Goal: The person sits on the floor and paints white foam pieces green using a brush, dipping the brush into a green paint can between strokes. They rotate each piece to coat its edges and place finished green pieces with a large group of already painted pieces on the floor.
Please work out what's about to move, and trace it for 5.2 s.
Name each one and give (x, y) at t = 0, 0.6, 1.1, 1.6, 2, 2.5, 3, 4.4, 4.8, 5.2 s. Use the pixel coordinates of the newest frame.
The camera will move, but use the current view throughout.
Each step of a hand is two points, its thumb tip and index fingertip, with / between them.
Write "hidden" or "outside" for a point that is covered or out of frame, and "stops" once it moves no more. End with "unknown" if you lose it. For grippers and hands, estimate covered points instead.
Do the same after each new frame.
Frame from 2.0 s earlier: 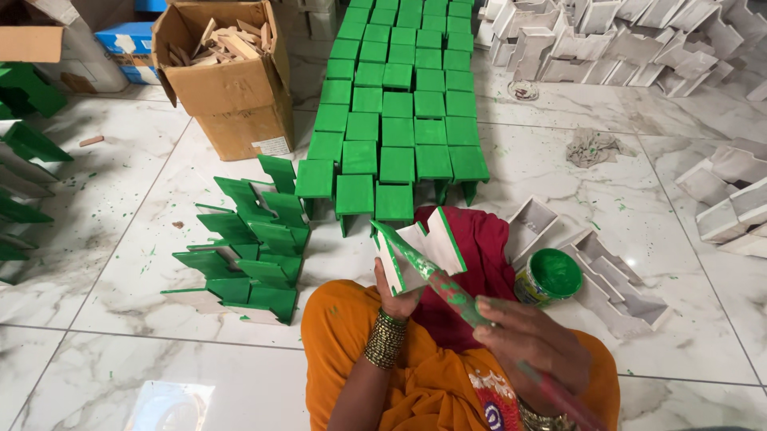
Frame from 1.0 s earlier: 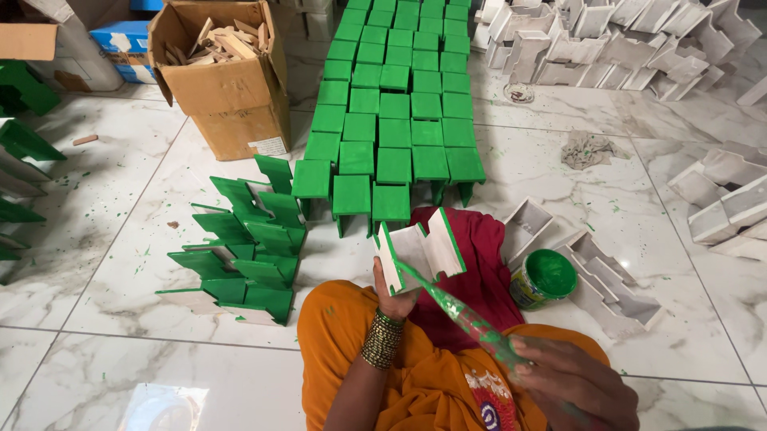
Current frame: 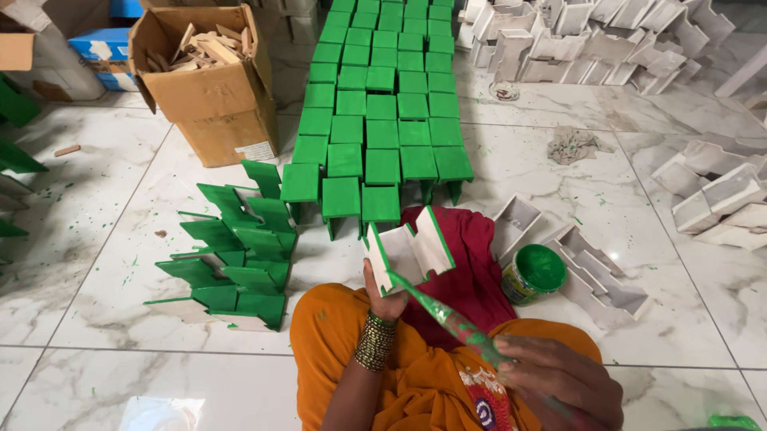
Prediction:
white and green U-shaped foam piece: (405, 253) (402, 255) (377, 250) (366, 262) (383, 250) (391, 254) (397, 245) stops
red-handled paintbrush: (482, 345) (562, 328) (626, 319) (550, 288) (539, 298) (564, 303) (607, 325) (443, 311) (428, 305) (430, 306)
left hand: (361, 257)/(387, 250) (362, 260)/(389, 246) (345, 269)/(372, 251) (336, 275)/(365, 258) (350, 261)/(374, 247) (355, 260)/(379, 248) (363, 254)/(384, 241) (369, 260)/(402, 245) (373, 261)/(405, 252) (374, 263)/(405, 257)
right hand: (505, 383)/(514, 370) (548, 333)/(570, 326) (611, 323)/(631, 316) (543, 289)/(550, 285) (532, 296)/(542, 294) (550, 297)/(564, 296) (607, 326)/(617, 323) (440, 322)/(445, 316) (426, 313)/(427, 308) (429, 315)/(431, 310)

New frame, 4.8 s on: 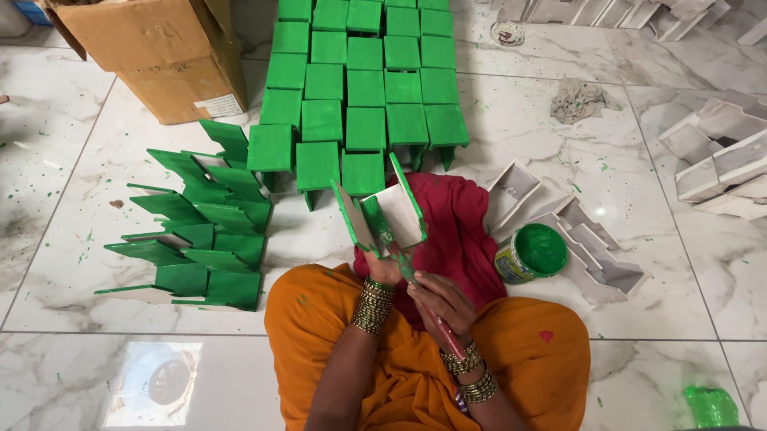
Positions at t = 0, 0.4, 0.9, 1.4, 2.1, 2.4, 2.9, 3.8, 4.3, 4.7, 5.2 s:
white and green U-shaped foam piece: (383, 213) (382, 215) (388, 216) (386, 214) (389, 218) (396, 223) (397, 226) (402, 225) (406, 226) (404, 225) (396, 214)
red-handled paintbrush: (415, 283) (417, 284) (414, 281) (460, 293) (429, 284) (424, 285) (422, 289) (425, 289) (429, 286) (427, 282) (457, 317)
right hand: (412, 290)/(414, 286) (416, 293)/(418, 289) (412, 289)/(414, 286) (453, 292)/(468, 289) (422, 287)/(442, 285) (415, 285)/(434, 284) (416, 288)/(433, 289) (420, 288)/(436, 291) (420, 281)/(430, 277) (419, 280)/(429, 274) (444, 314)/(456, 309)

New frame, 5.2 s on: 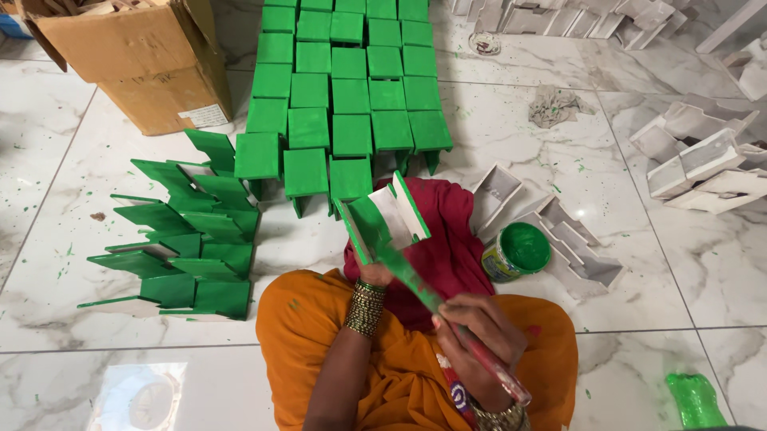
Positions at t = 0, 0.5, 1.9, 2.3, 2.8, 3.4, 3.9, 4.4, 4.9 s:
white and green U-shaped foam piece: (383, 220) (373, 215) (384, 211) (391, 213) (388, 209) (385, 207) (381, 210) (410, 239) (435, 273)
red-handled paintbrush: (448, 317) (434, 313) (420, 293) (416, 281) (421, 285) (440, 299) (459, 322) (549, 311) (536, 310)
left hand: (348, 229)/(376, 217) (345, 230)/(373, 217) (347, 226)/(380, 216) (348, 224)/(380, 214) (347, 226)/(376, 210) (346, 222)/(370, 209) (346, 223)/(374, 211) (367, 231)/(381, 205) (389, 273)/(416, 229)
right hand: (435, 315)/(447, 310) (424, 312)/(430, 303) (419, 305)/(409, 295) (413, 285)/(401, 272) (424, 290)/(409, 280) (457, 327)/(443, 320) (458, 334)/(453, 329) (607, 374)/(587, 364) (543, 333)/(561, 320)

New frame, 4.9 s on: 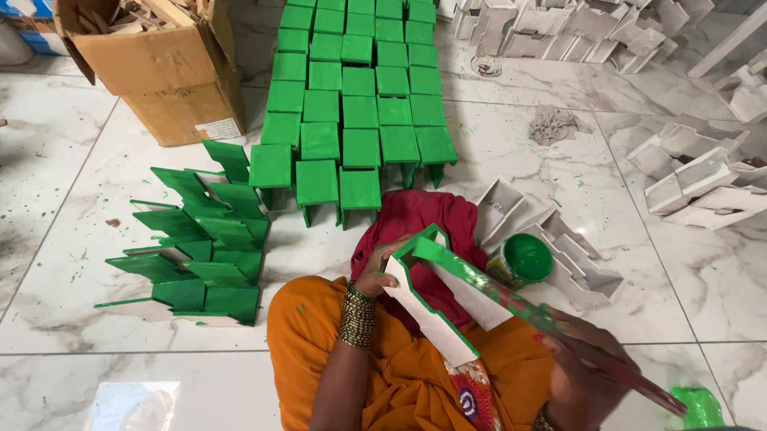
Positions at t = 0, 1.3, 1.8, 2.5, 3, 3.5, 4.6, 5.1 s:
white and green U-shaped foam piece: (440, 285) (403, 214) (412, 218) (415, 220) (417, 219) (418, 219) (404, 209) (406, 209)
red-handled paintbrush: (542, 321) (449, 305) (444, 295) (438, 301) (441, 308) (437, 297) (453, 281) (456, 302)
left hand: (395, 284)/(421, 242) (366, 231)/(384, 221) (372, 230)/(392, 228) (371, 233)/(393, 232) (371, 232)/(395, 231) (373, 232)/(393, 230) (366, 228)/(386, 221) (369, 229)/(384, 221)
right hand: (549, 344)/(566, 330) (444, 317)/(440, 310) (452, 315)/(441, 305) (440, 316)/(433, 306) (445, 326)/(435, 314) (443, 316)/(434, 305) (439, 285)/(445, 274) (453, 318)/(458, 304)

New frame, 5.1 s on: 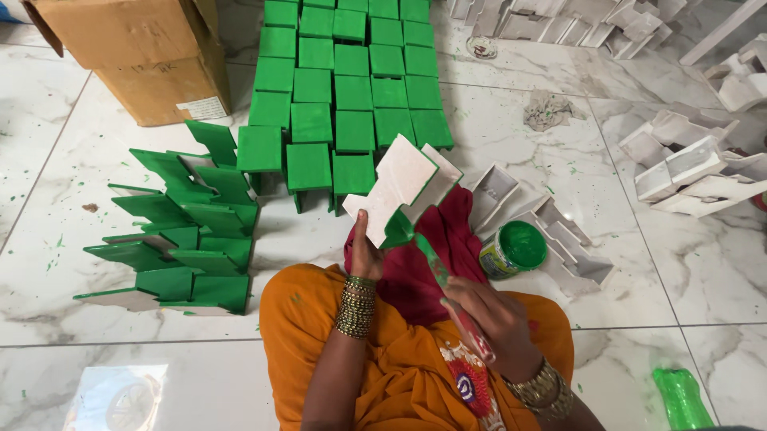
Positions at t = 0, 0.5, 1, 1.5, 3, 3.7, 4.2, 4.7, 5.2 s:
red-handled paintbrush: (451, 290) (445, 289) (444, 297) (456, 294) (425, 279) (430, 285) (425, 279) (424, 277) (444, 273)
right hand: (447, 305)/(452, 292) (440, 296)/(440, 289) (444, 310)/(442, 299) (444, 301)/(459, 290) (417, 280)/(416, 268) (429, 299)/(421, 280) (435, 308)/(429, 301) (430, 301)/(425, 294) (436, 285)/(442, 271)

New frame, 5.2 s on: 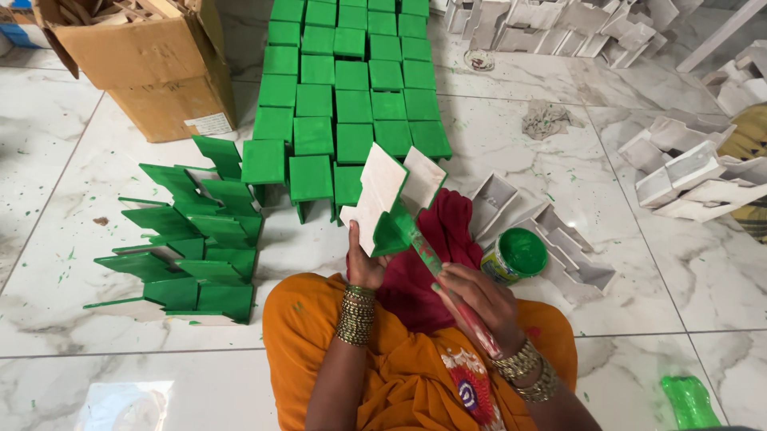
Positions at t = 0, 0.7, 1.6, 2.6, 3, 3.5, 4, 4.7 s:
white and green U-shaped foam piece: (388, 202) (394, 201) (391, 201) (384, 199) (387, 199) (378, 197) (367, 216) (371, 227)
red-handled paintbrush: (446, 281) (446, 262) (425, 275) (438, 283) (429, 287) (445, 298) (451, 305) (446, 318)
left hand: (349, 223)/(376, 214) (356, 223)/(382, 212) (355, 226)/(375, 213) (349, 226)/(369, 211) (352, 227)/(372, 213) (347, 227)/(367, 213) (335, 238)/(366, 216) (332, 245)/(367, 221)
right hand: (438, 293)/(444, 279) (430, 259)/(446, 251) (417, 274)/(432, 275) (432, 284)/(447, 284) (420, 291)/(438, 290) (436, 300)/(453, 302) (443, 300)/(461, 300) (436, 315)/(456, 316)

